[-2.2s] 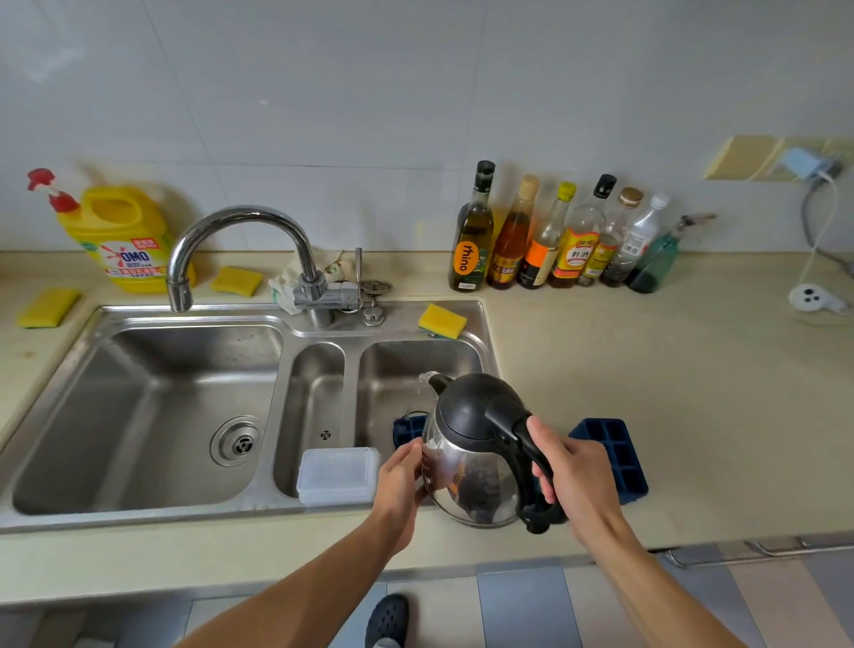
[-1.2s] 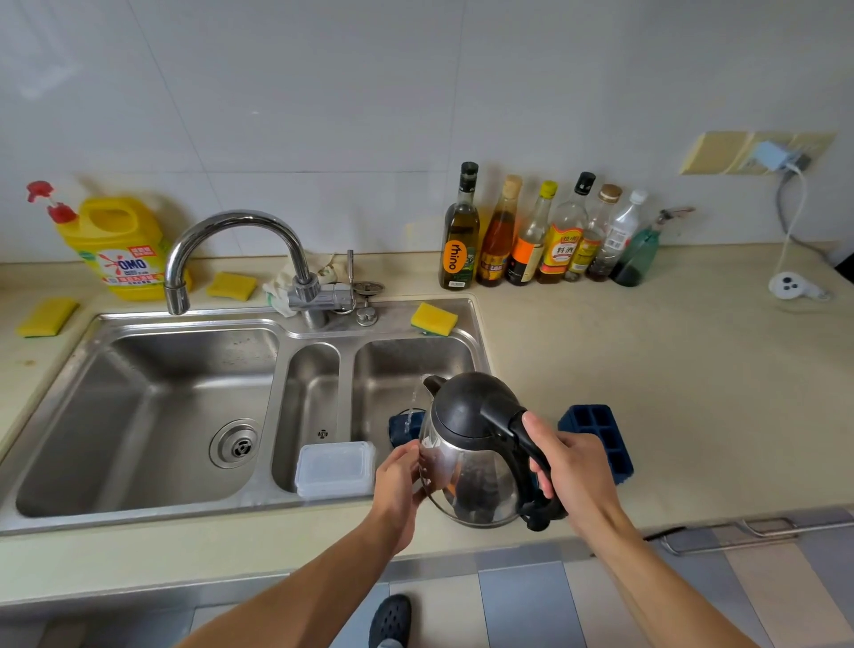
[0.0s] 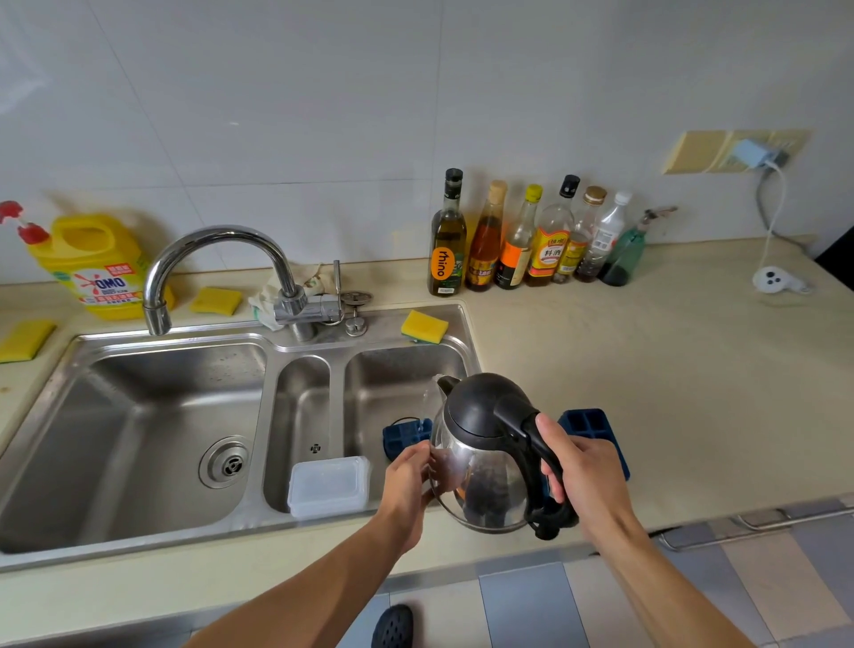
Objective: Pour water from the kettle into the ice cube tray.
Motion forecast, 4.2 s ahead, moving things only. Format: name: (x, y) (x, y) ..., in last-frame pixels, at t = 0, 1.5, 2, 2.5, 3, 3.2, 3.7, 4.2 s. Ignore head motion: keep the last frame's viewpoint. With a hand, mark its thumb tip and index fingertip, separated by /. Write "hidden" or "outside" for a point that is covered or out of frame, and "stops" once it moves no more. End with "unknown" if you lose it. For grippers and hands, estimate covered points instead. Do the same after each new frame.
steel kettle with black lid and handle: (488, 453) (488, 427) (500, 365) (524, 330) (534, 316) (543, 314) stops
left hand: (426, 450)/(443, 457) (427, 414)/(445, 426) (460, 345)/(468, 340) (513, 313)/(509, 304) (502, 315)/(500, 311) (451, 351)/(455, 350) (291, 452)/(289, 453) (295, 472)/(290, 472)
right hand: (538, 417)/(543, 468) (543, 388)/(542, 444) (543, 326)/(534, 367) (577, 293)/(574, 328) (590, 281)/(593, 291) (511, 319)/(515, 330) (368, 467)/(377, 477) (361, 486)/(371, 494)

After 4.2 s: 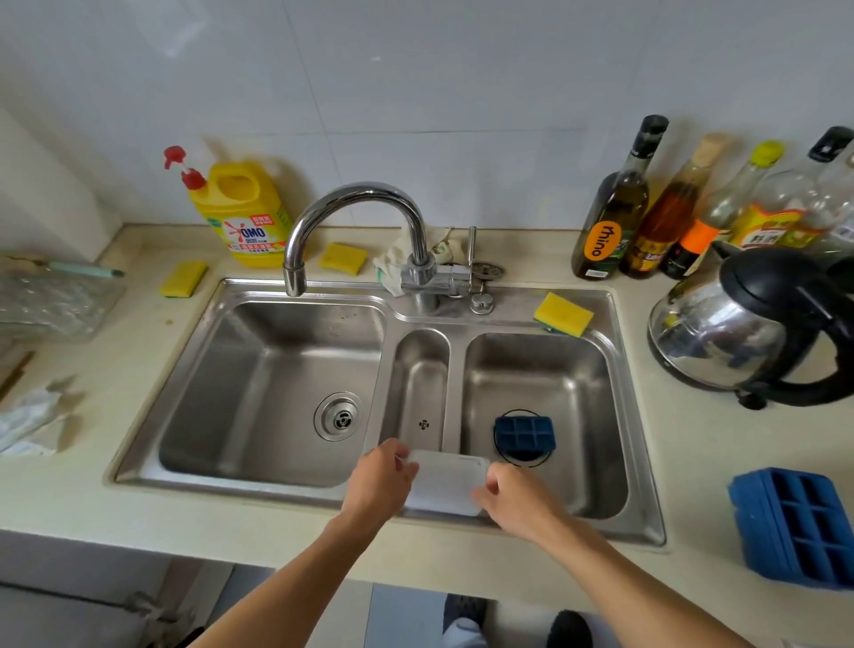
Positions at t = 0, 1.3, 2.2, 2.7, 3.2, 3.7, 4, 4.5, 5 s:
blue ice cube tray: (524, 434) (524, 434) (523, 436) (530, 420) (545, 406) (588, 383) (599, 379) (601, 372) (588, 380)
translucent plastic lid: (444, 481) (530, 425) (527, 425) (537, 413) (562, 403) (610, 383) (621, 378) (624, 368) (603, 376)
left hand: (410, 458)/(405, 456) (498, 425)/(494, 422) (497, 422)/(493, 428) (514, 381)/(507, 401) (522, 359)/(522, 385) (567, 330)/(562, 359) (582, 322)/(572, 353) (586, 310)/(575, 340) (584, 311)/(569, 341)
right hand: (478, 491)/(489, 504) (550, 436)/(548, 438) (556, 425)/(548, 434) (562, 423)/(563, 442) (584, 379)/(614, 414) (613, 324)/(619, 371) (619, 322)/(627, 372) (629, 314)/(634, 370) (633, 333)/(635, 322)

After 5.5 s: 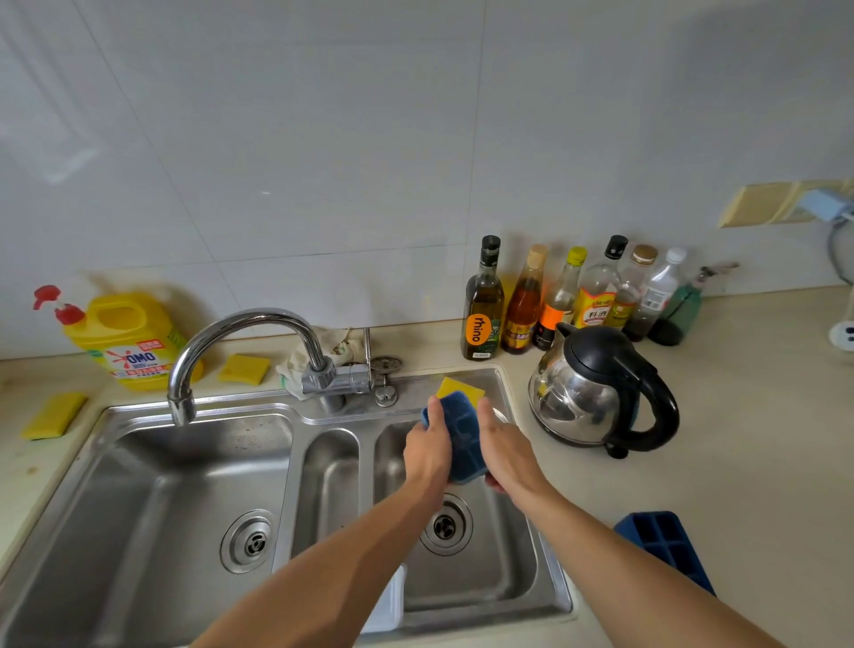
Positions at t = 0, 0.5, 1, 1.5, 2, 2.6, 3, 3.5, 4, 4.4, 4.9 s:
blue ice cube tray: (459, 437) (476, 465) (452, 448) (455, 449) (537, 451) (698, 503) (698, 508) (713, 507) stops
blue ice cube tray: (670, 549) (670, 549) (670, 549) (670, 549) (670, 549) (670, 549) (669, 552) (674, 547) (665, 521) (537, 497) (455, 507)
translucent plastic lid: (459, 436) (476, 464) (452, 447) (455, 448) (544, 451) (710, 504) (709, 509) (720, 509) stops
left hand: (433, 399)/(447, 430) (458, 413)/(466, 447) (440, 403)/(436, 435) (443, 404)/(446, 435) (519, 405)/(534, 438) (639, 527)/(627, 541) (630, 532)/(632, 543) (638, 525)/(624, 505) (621, 497)/(615, 515) (494, 502)/(494, 505) (425, 508)/(425, 512)
right hand: (484, 397)/(473, 442) (490, 391)/(482, 438) (467, 422)/(470, 456) (466, 452)/(460, 451) (578, 455)/(575, 458) (751, 515)/(748, 521) (746, 513)/(754, 511) (704, 560)/(701, 551) (693, 512)/(689, 501) (562, 481)/(566, 473) (479, 493)/(479, 490)

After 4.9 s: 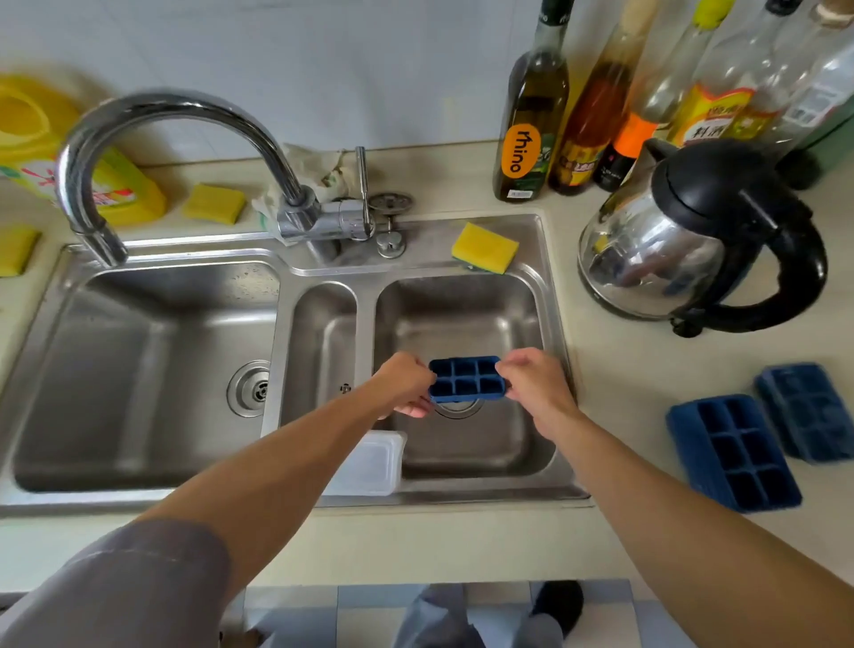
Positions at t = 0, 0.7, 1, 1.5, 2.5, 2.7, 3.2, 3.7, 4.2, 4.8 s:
steel kettle with black lid and handle: (687, 234) (687, 234) (687, 234) (687, 234) (672, 244) (667, 248) (634, 296) (608, 384) (553, 435) (546, 434)
blue ice cube tray: (467, 378) (457, 386) (460, 386) (453, 390) stops
left hand: (431, 377)/(432, 381) (435, 385)/(430, 389) (439, 360)/(443, 368) (480, 320)/(490, 328) (577, 303)/(587, 316) (556, 317)/(565, 328) (509, 344)/(516, 355) (508, 387)/(521, 399) (476, 430)/(505, 439) (471, 441)/(500, 443)
right hand: (497, 367)/(498, 363) (486, 385)/(476, 377) (488, 373)/(486, 361) (677, 255)/(661, 256) (786, 208)/(763, 276) (760, 223)/(737, 288) (716, 289)/(682, 358) (707, 400)/(707, 483) (676, 464)/(673, 543) (653, 444)/(658, 517)

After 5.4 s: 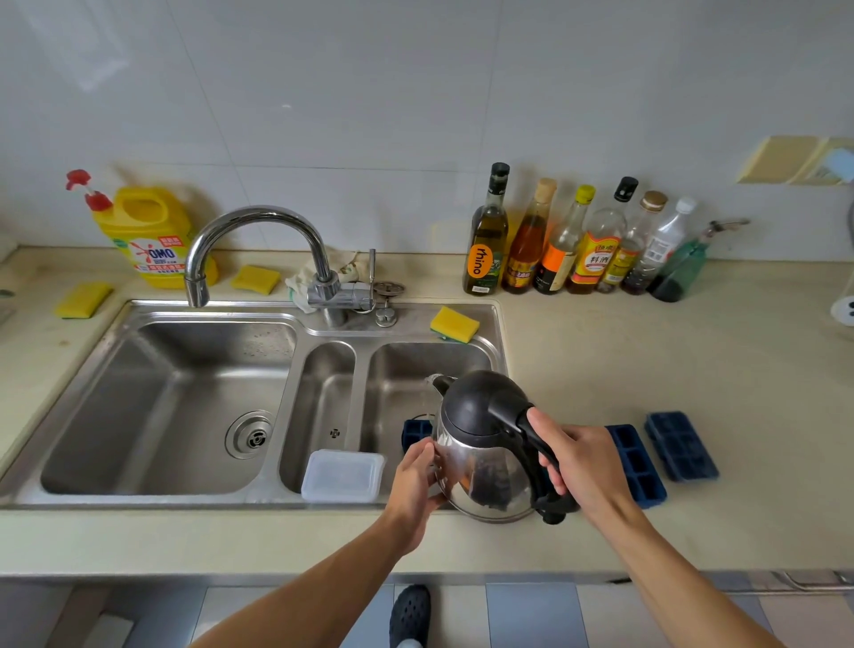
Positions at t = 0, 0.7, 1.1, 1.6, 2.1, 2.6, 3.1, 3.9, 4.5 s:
steel kettle with black lid and handle: (486, 446) (487, 448) (491, 450) (498, 454) (507, 452) (516, 447) (516, 442) (517, 441) (535, 383)
left hand: (429, 450)/(449, 448) (432, 450)/(448, 449) (432, 449)/(448, 451) (439, 451)/(456, 455) (449, 447)/(467, 453) (458, 441)/(477, 447) (459, 435)/(478, 444) (461, 433)/(477, 442) (482, 340)/(491, 347)
right hand: (529, 411)/(540, 462) (531, 411)/(545, 464) (535, 416)/(547, 467) (545, 421)/(554, 472) (559, 418)/(568, 472) (571, 410)/(586, 467) (571, 401)/(582, 458) (574, 402)/(584, 454) (604, 346)/(586, 393)

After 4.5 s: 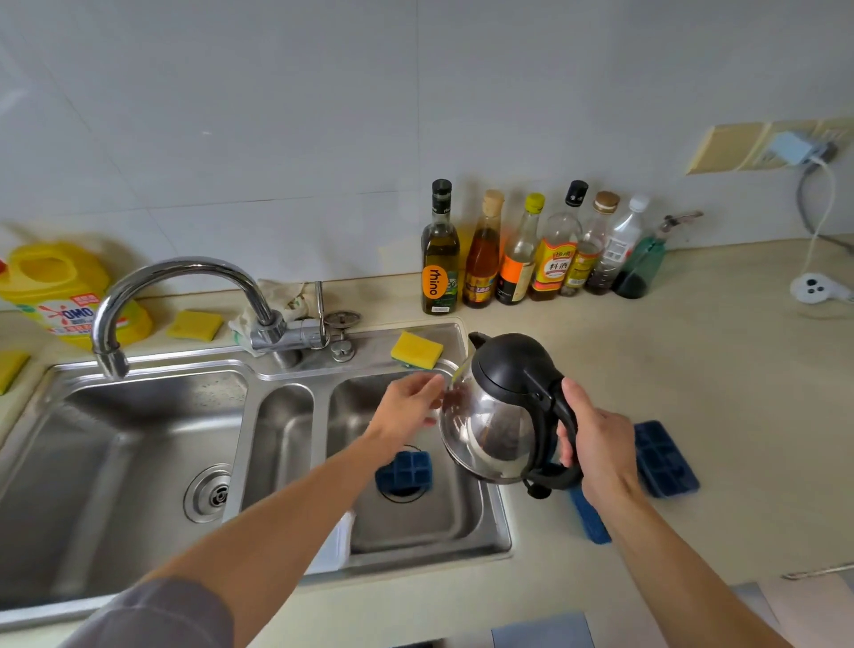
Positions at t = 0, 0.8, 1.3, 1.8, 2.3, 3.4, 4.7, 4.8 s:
steel kettle with black lid and handle: (504, 408) (526, 344) (528, 330) stops
blue ice cube tray: (403, 470) (403, 470) (403, 470) (403, 470) (403, 470) (403, 470) (403, 457) (403, 449)
translucent plastic lid: (334, 542) (334, 542) (334, 542) (334, 542) (314, 540) (404, 469) (404, 458) (403, 450)
left hand: (440, 378)/(451, 384) (499, 331)/(502, 324) (445, 360)/(450, 368) (273, 524)/(277, 533) (262, 539)/(266, 548) (375, 469)/(374, 463) (378, 418)/(367, 447) (377, 404)/(369, 437)
right hand: (566, 380)/(554, 431) (570, 321)/(559, 361) (566, 322)/(565, 326) (369, 503)/(384, 514) (347, 536)/(361, 545) (427, 472)/(424, 473) (426, 460)/(422, 468) (427, 452)/(424, 464)

